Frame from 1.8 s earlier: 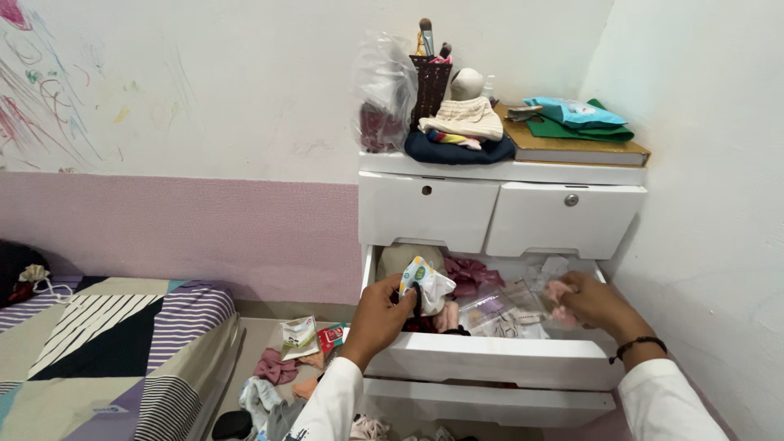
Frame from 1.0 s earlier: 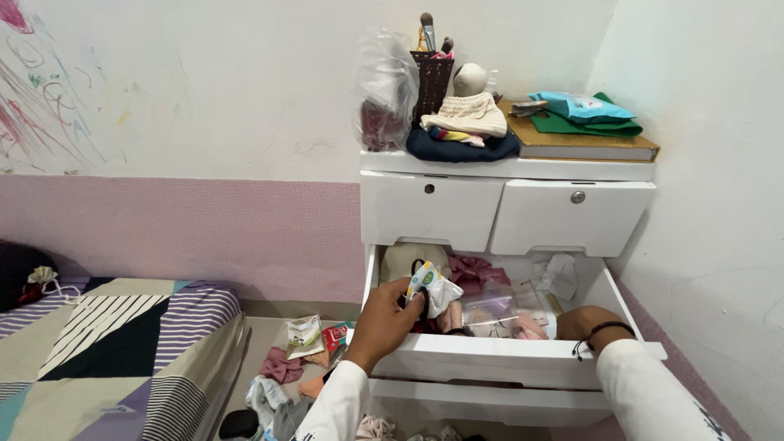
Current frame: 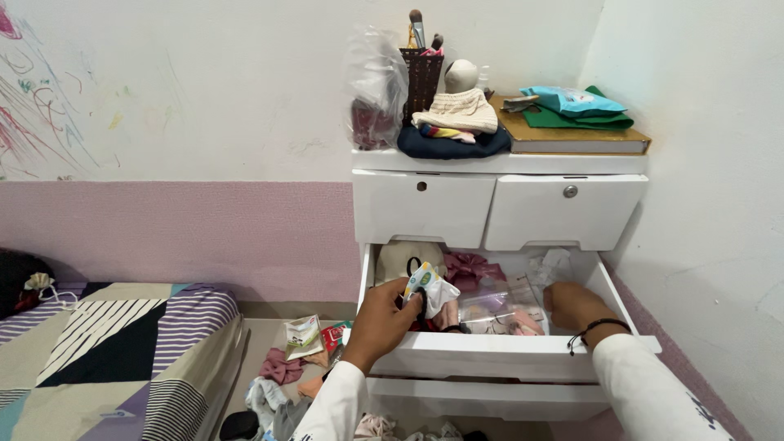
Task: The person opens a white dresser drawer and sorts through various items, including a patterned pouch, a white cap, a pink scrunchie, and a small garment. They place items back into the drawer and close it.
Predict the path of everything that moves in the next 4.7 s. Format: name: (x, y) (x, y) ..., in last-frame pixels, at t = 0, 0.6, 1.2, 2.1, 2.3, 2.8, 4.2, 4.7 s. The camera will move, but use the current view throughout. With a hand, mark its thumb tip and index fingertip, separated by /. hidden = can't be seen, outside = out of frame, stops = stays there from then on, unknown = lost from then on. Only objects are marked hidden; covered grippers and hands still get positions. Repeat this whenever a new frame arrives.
small yellowish strip: (548, 300) (541, 299) (506, 143) hidden hidden hidden hidden hidden
clear plastic wrapper: (550, 266) (550, 266) (550, 266) (550, 266) hidden hidden (456, 275) (437, 276)
left hand: (421, 297)/(421, 288) (423, 299)/(421, 291) (423, 302)/(420, 295) (429, 303)/(426, 292) (427, 299)/(423, 288) (429, 300)/(426, 292) (455, 300)/(442, 275) (441, 285)/(427, 253)
right hand: (559, 314)/(554, 309) (550, 308)/(551, 299) (523, 157)/(529, 154) (544, 187)/(529, 185) (556, 283)/(541, 283) (555, 307)/(538, 264) (448, 290)/(442, 253) (435, 290)/(417, 237)

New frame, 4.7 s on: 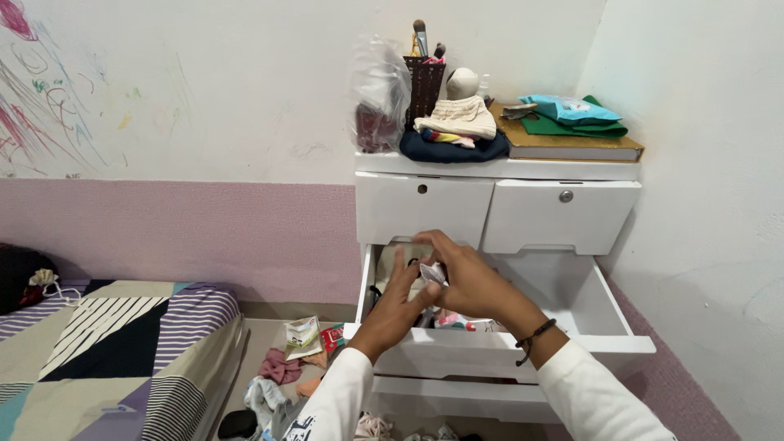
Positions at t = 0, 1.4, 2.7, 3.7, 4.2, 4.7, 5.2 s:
clear plastic wrapper: (431, 274) (114, 411) stops
crumpled white paper receipt: hidden hidden (395, 297) (439, 282) (445, 285) (441, 320) (440, 315)
left hand: (437, 287)/(424, 257) (242, 299)/(262, 322) (389, 308)/(405, 269) (401, 275)/(415, 286) (403, 281)/(414, 295) (431, 315)/(422, 297) (429, 327)/(440, 287)
right hand: (431, 291)/(414, 240) (439, 319)/(436, 306) (419, 317)/(416, 291) (472, 278)/(472, 275) (481, 278)/(490, 270) (465, 290)/(467, 264) (466, 281)/(478, 258)

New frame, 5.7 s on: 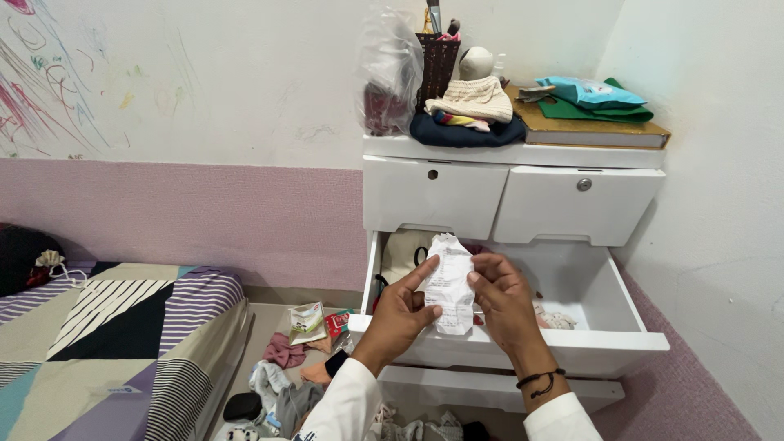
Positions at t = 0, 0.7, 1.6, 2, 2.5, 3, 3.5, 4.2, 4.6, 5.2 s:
crumpled white paper receipt: (450, 285) (452, 284) (443, 291) (472, 282) (487, 280) (459, 301) hidden hidden hidden hidden
left hand: (442, 310)/(437, 258) (442, 313)/(439, 259) (435, 311)/(432, 256) (439, 296)/(440, 270) (447, 300)/(450, 284) (465, 315)/(462, 276) (465, 319)/(458, 261) (386, 289)/(401, 266) (308, 259)/(258, 236) (383, 237)/(345, 205)
right hand: (473, 276)/(472, 263) (465, 283)/(465, 250) (452, 290)/(453, 277) (478, 278)/(486, 277) (464, 270)/(472, 278) (475, 271)/(471, 259) (462, 276)/(475, 237) (492, 253)/(494, 245) (493, 265)/(505, 248) (510, 237)/(501, 235)

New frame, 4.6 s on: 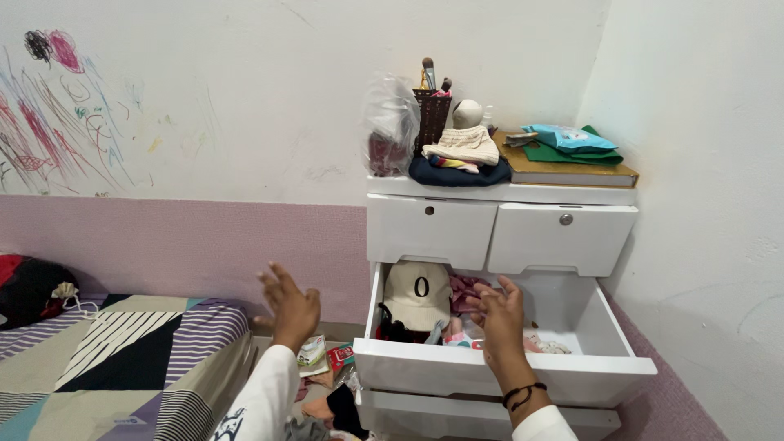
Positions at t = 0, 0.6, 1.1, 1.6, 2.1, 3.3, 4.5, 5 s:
small white drawer with dark keyhole: (430, 233) (430, 233) (434, 233) (436, 259) (439, 279) stops
small white drawer with silver lock: (561, 240) (561, 240) (561, 240) (561, 240) (561, 240) (561, 240) (605, 300) (604, 297)
left hand: (312, 286)/(267, 263) (384, 266)/(349, 235) (390, 259)/(371, 240) (386, 287)/(374, 274) (386, 308)/(371, 293) (393, 306)/(377, 308) stops
right hand: (487, 294)/(498, 279) (503, 269)/(495, 267) (502, 268)/(491, 267) (487, 300)/(490, 296) (486, 327)/(490, 311) (562, 264)/(558, 264) (585, 324)/(579, 327) (605, 282)/(616, 287)

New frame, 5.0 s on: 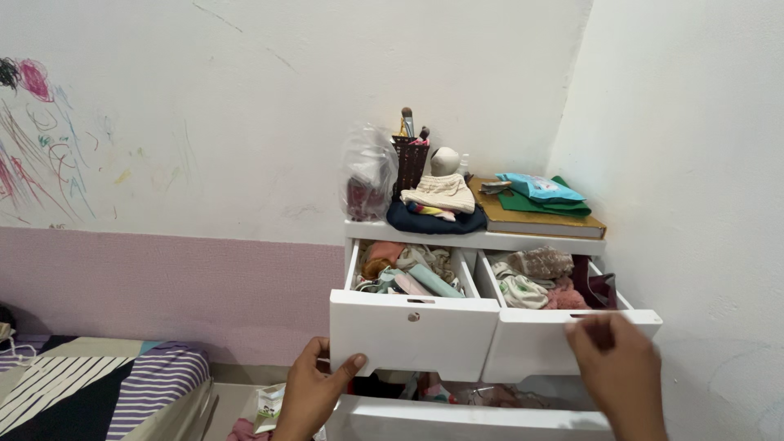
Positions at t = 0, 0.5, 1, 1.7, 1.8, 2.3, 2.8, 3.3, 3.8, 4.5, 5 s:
brown patterned cloth: (540, 262) (538, 269) (577, 244) (606, 223) (595, 231) (576, 249) (605, 239) (600, 234) (590, 268) (589, 220) (653, 200)
small black cloth: hidden hidden (531, 275) (531, 275) (531, 275) (543, 251) (568, 239) (578, 266) (535, 278) (584, 274) (614, 233)
cream printed baby pants: (521, 289) (521, 289) (521, 289) (521, 289) (521, 289) (521, 289) (521, 289) (521, 289) (515, 285) (549, 246) (577, 214)
left hand: (364, 355)/(344, 356) (363, 355)/(345, 354) (352, 335)/(327, 302) (385, 351)/(381, 338) (386, 351)/(381, 339) (380, 360)/(375, 354) (390, 357)/(386, 346) (428, 325)/(414, 295) (426, 325)/(413, 293) stops
right hand: (572, 330)/(583, 335) (547, 278)/(540, 265) (594, 236)/(584, 228) (612, 224)/(606, 218) (573, 239)/(587, 230) (576, 243)/(563, 235) (616, 224)/(597, 220) (589, 245)/(598, 243) (515, 308)/(527, 263) (581, 240)/(580, 224) (642, 190)/(634, 178)

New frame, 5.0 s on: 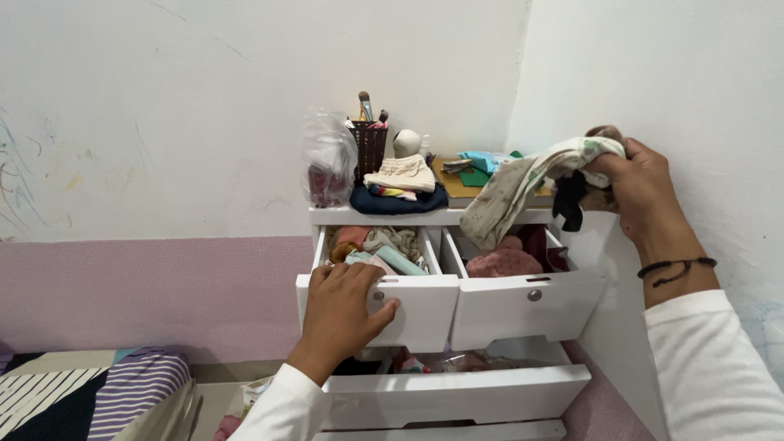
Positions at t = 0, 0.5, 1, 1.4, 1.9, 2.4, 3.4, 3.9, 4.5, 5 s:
brown patterned cloth: (601, 165) (533, 171) (522, 223) (517, 248) stops
small black cloth: (568, 200) (503, 198) (515, 246) (513, 250) (509, 257) (504, 267) stops
cream printed baby pants: (527, 180) (464, 197) (407, 282) (399, 346) (394, 306) (374, 397) (400, 385) (409, 347) (411, 354) (394, 398)
left hand: (394, 304)/(381, 275) (463, 292)/(429, 237) (384, 261)/(389, 255) (391, 344)/(416, 315) (366, 265)/(381, 235) (359, 272)/(375, 290) (380, 304)/(405, 311) (322, 259)/(344, 275) (329, 266)/(349, 285) (411, 307)/(417, 313)
right hand: (591, 156)/(584, 146) (526, 144)/(512, 141) (512, 253)/(529, 210) (427, 341)/(384, 257) (418, 246)/(400, 200) (426, 301)/(413, 282) (423, 305)/(420, 306) (527, 256)/(512, 262) (507, 259)/(494, 273) (432, 332)/(392, 302)

